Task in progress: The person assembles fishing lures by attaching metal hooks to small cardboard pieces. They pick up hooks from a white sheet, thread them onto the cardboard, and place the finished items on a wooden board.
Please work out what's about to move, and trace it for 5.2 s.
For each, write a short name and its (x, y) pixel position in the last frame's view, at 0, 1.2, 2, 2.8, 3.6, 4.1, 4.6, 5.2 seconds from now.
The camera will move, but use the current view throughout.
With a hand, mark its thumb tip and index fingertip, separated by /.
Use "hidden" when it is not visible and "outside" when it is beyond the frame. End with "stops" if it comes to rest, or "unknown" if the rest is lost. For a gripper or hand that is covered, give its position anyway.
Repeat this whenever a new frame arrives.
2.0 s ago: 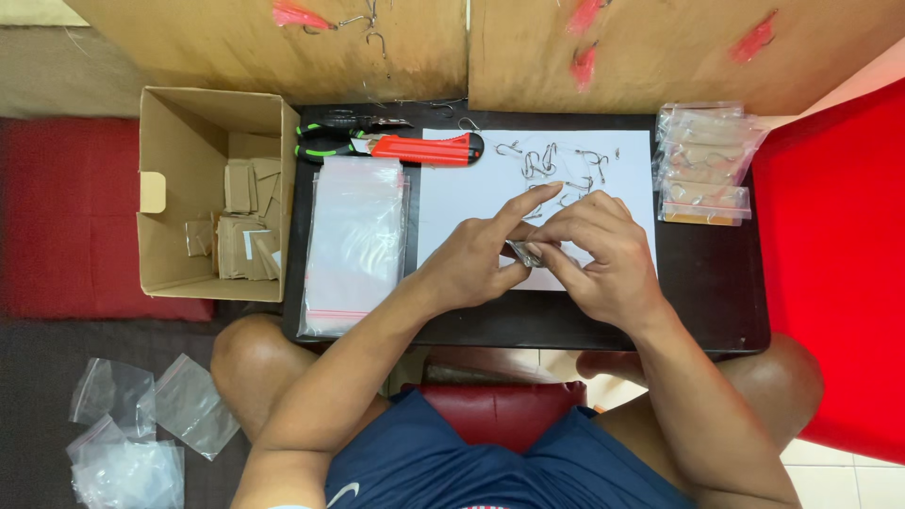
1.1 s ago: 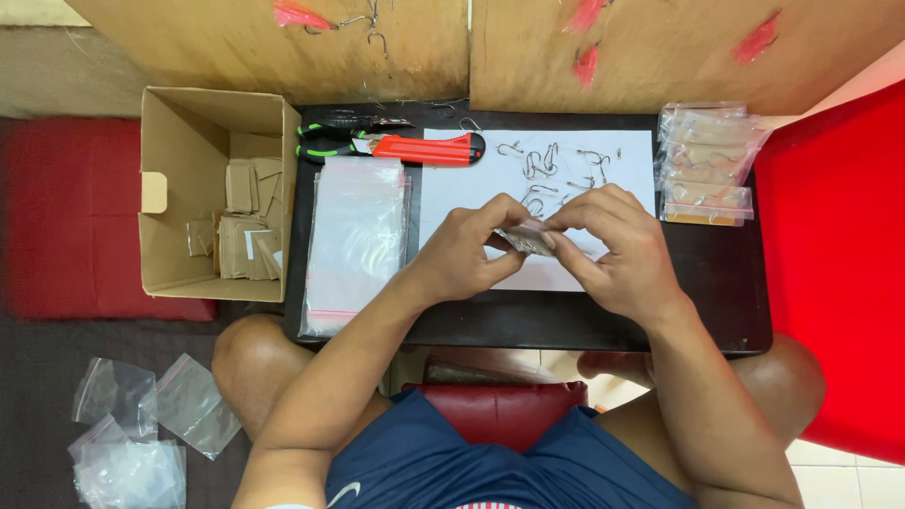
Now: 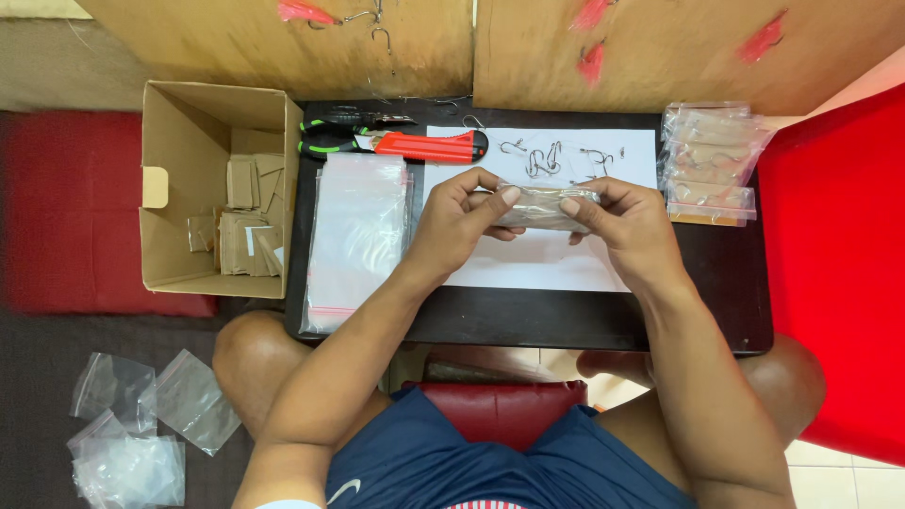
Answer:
small zip bag with cardboard and hooks: (537, 208) (548, 193) (538, 193) (527, 227) (528, 245) (528, 246) (524, 232) (532, 223)
left hand: (513, 195)/(512, 197) (518, 210)/(508, 198) (512, 208)/(485, 205) (543, 238)/(539, 197) (535, 229)/(511, 231) (537, 228)/(529, 220) (544, 252)/(531, 214) (534, 225)/(542, 224)
right hand: (566, 202)/(567, 196) (587, 203)/(607, 187) (579, 215)/(604, 203) (557, 248)/(565, 229) (553, 243)/(556, 238) (566, 239)/(565, 242) (579, 242)/(580, 226) (556, 224)/(556, 212)

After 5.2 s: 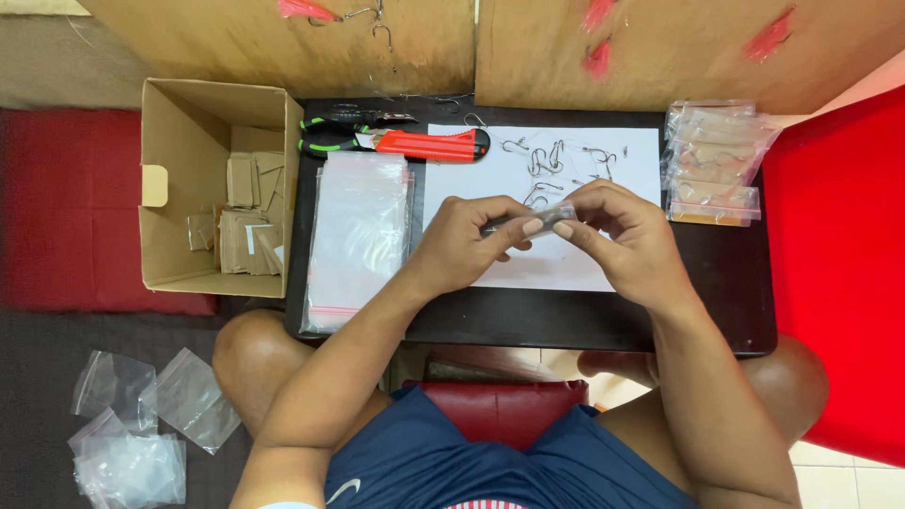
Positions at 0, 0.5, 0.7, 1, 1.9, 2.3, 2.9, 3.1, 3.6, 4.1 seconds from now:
small zip bag with cardboard and hooks: (534, 222) (538, 212) (536, 208) (536, 205) (615, 188) (733, 201) (725, 217) (723, 216) (740, 194) (748, 177)
left hand: (537, 224)/(544, 223) (509, 201)/(514, 187) (511, 197)/(510, 169) (510, 192)/(508, 166) (560, 218)/(557, 187) (698, 224)/(700, 170) (691, 231)/(688, 183) (689, 229)/(688, 178) (681, 187)/(716, 174) (690, 183)/(719, 156)
right hand: (559, 223)/(559, 211) (567, 201)/(564, 197) (563, 202)/(563, 194) (563, 198)/(564, 193) (650, 180)/(660, 167) (764, 198)/(768, 184) (740, 221)/(750, 205) (739, 222)/(750, 204) (746, 201)/(759, 174) (745, 198)/(777, 150)

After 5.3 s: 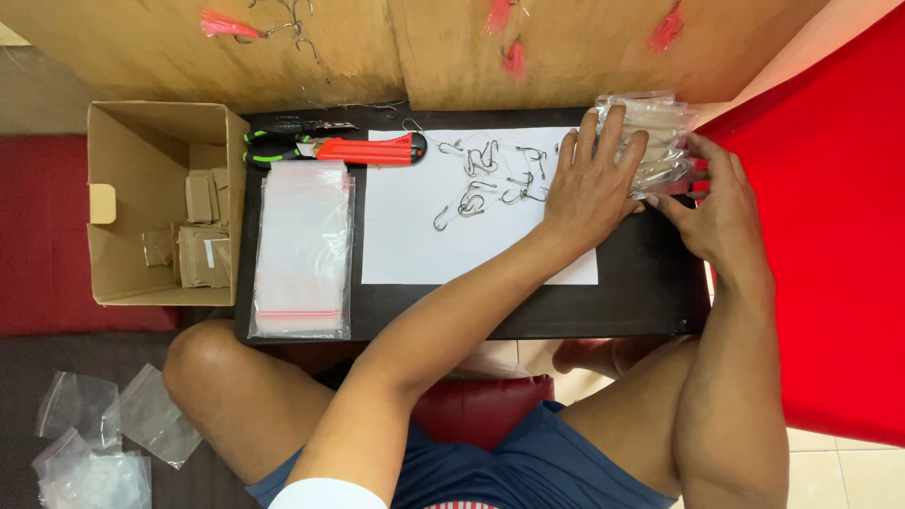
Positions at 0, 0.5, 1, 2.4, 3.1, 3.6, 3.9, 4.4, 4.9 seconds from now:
small zip bag with cardboard and hooks: (660, 175) (631, 207) (608, 206) stops
tangled bunch of fishing hooks: (489, 175) (489, 175) (489, 175) (438, 186) (413, 184) (388, 193) stops
fishing hook with line: hidden hidden hidden hidden hidden (486, 162) (519, 177) (529, 190) (519, 197)
left hand: (637, 208)/(639, 135) (474, 203)/(461, 174) (438, 226)/(432, 216) (418, 189)/(415, 180) (415, 191)/(412, 187) (431, 240)/(427, 210) (423, 242)/(428, 223) (418, 218)/(414, 212) (416, 217)/(419, 215)
right hand: (653, 200)/(686, 138) (636, 181)/(659, 143) (510, 206)/(513, 179) (474, 211)/(469, 212) (475, 213)/(471, 217) (508, 202)/(495, 193) (533, 191)/(534, 170) (538, 194)/(539, 187) (528, 195)/(524, 189)

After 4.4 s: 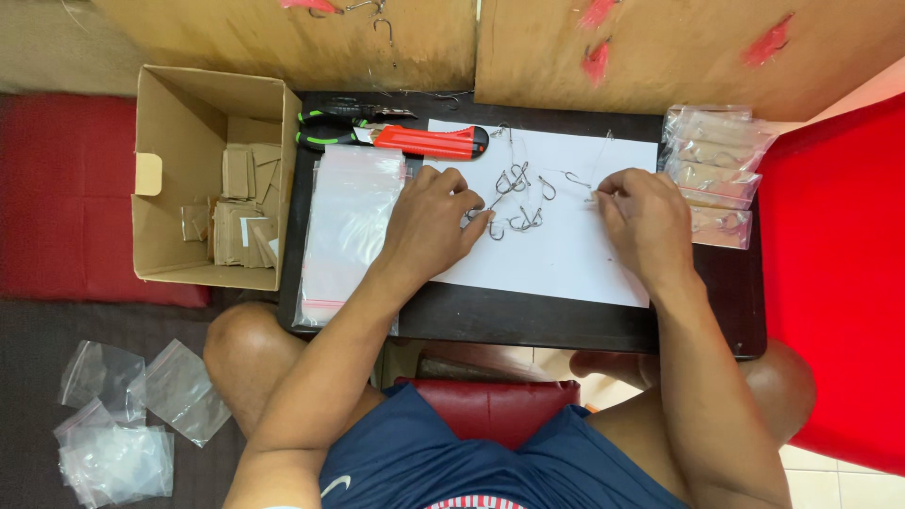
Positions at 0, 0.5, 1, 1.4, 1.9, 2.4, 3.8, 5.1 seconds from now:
fishing hook with line: (593, 195) (596, 205) (589, 207) (575, 225) (582, 217) (579, 213) (584, 216) (640, 189)
left hand: (481, 216)/(476, 209) (476, 214)/(479, 212) (513, 217)/(511, 191) (565, 221)/(566, 214) (561, 210)/(566, 208) (556, 206)/(559, 207) (560, 212)/(562, 216) (530, 216)/(542, 173)
right hand: (602, 200)/(605, 193) (605, 204)/(603, 197) (599, 212)/(599, 198) (579, 240)/(575, 207) (585, 232)/(569, 202) (555, 235)/(572, 232) (620, 201)/(626, 213) (645, 196)/(652, 203)

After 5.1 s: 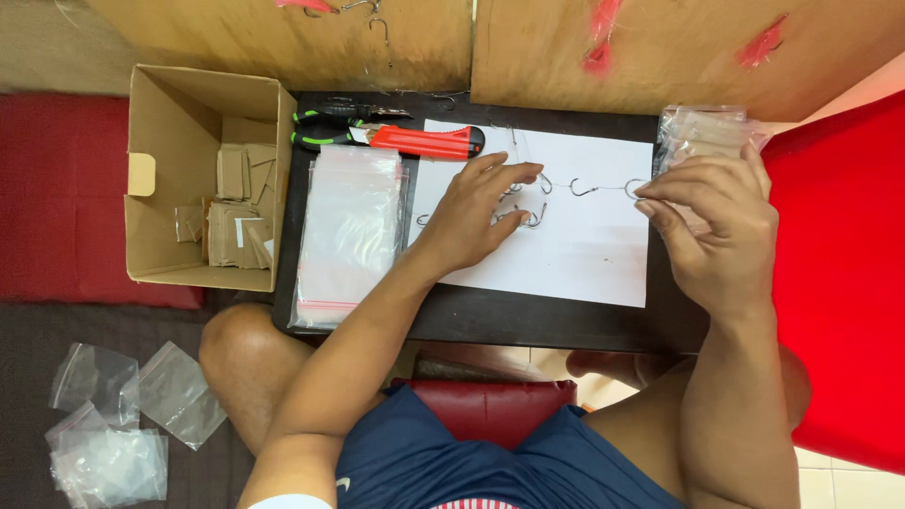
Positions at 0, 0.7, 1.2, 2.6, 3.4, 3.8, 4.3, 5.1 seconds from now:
tangled bunch of fishing hooks: (518, 201) (522, 199) (504, 206) (501, 218) (506, 223) (496, 219) (500, 220) (515, 213)
fishing hook with line: (633, 188) (612, 248) hidden hidden hidden hidden hidden hidden
left hand: (524, 215)/(537, 172) (498, 207)/(510, 182) (489, 222)/(503, 194) (492, 203)/(503, 186) (502, 217)/(501, 212) (485, 187)/(479, 189) (479, 189)/(479, 189) (491, 231)/(498, 202)
right hand: (639, 195)/(646, 202) (636, 257)/(637, 256) (554, 202)/(547, 178) (553, 206)/(540, 181) (531, 198)/(533, 199) (544, 194)/(532, 189) (547, 206)/(542, 196) (545, 190)/(550, 187)

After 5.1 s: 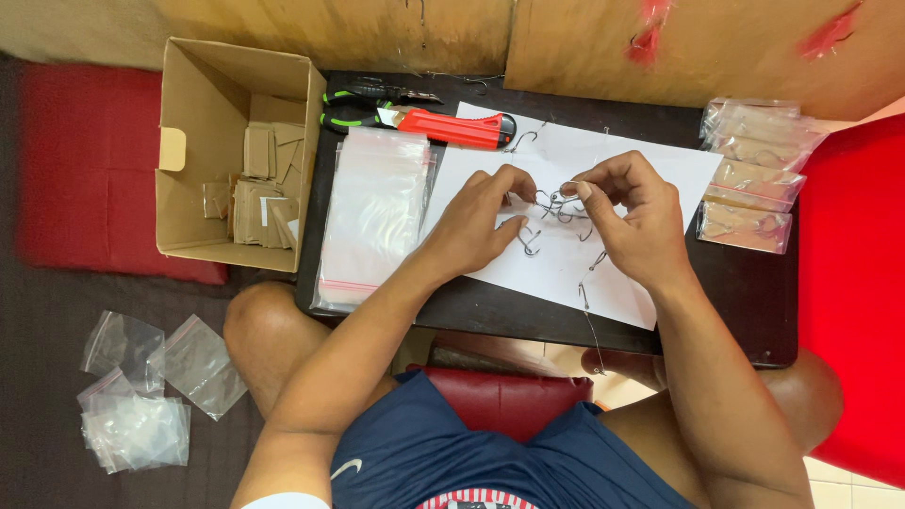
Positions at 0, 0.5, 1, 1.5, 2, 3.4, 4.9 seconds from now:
left hand: (518, 223)/(529, 193) (523, 210)/(527, 193) (520, 210)/(529, 178) (527, 203)/(538, 168) (524, 205)/(524, 201) (529, 204)/(530, 197) (524, 197)/(528, 193)
right hand: (579, 183)/(585, 180) (574, 206)/(572, 196) (568, 209)/(572, 202) (561, 202)/(563, 197) (573, 194)/(577, 192) (573, 183)/(575, 182) (568, 189)/(569, 189)

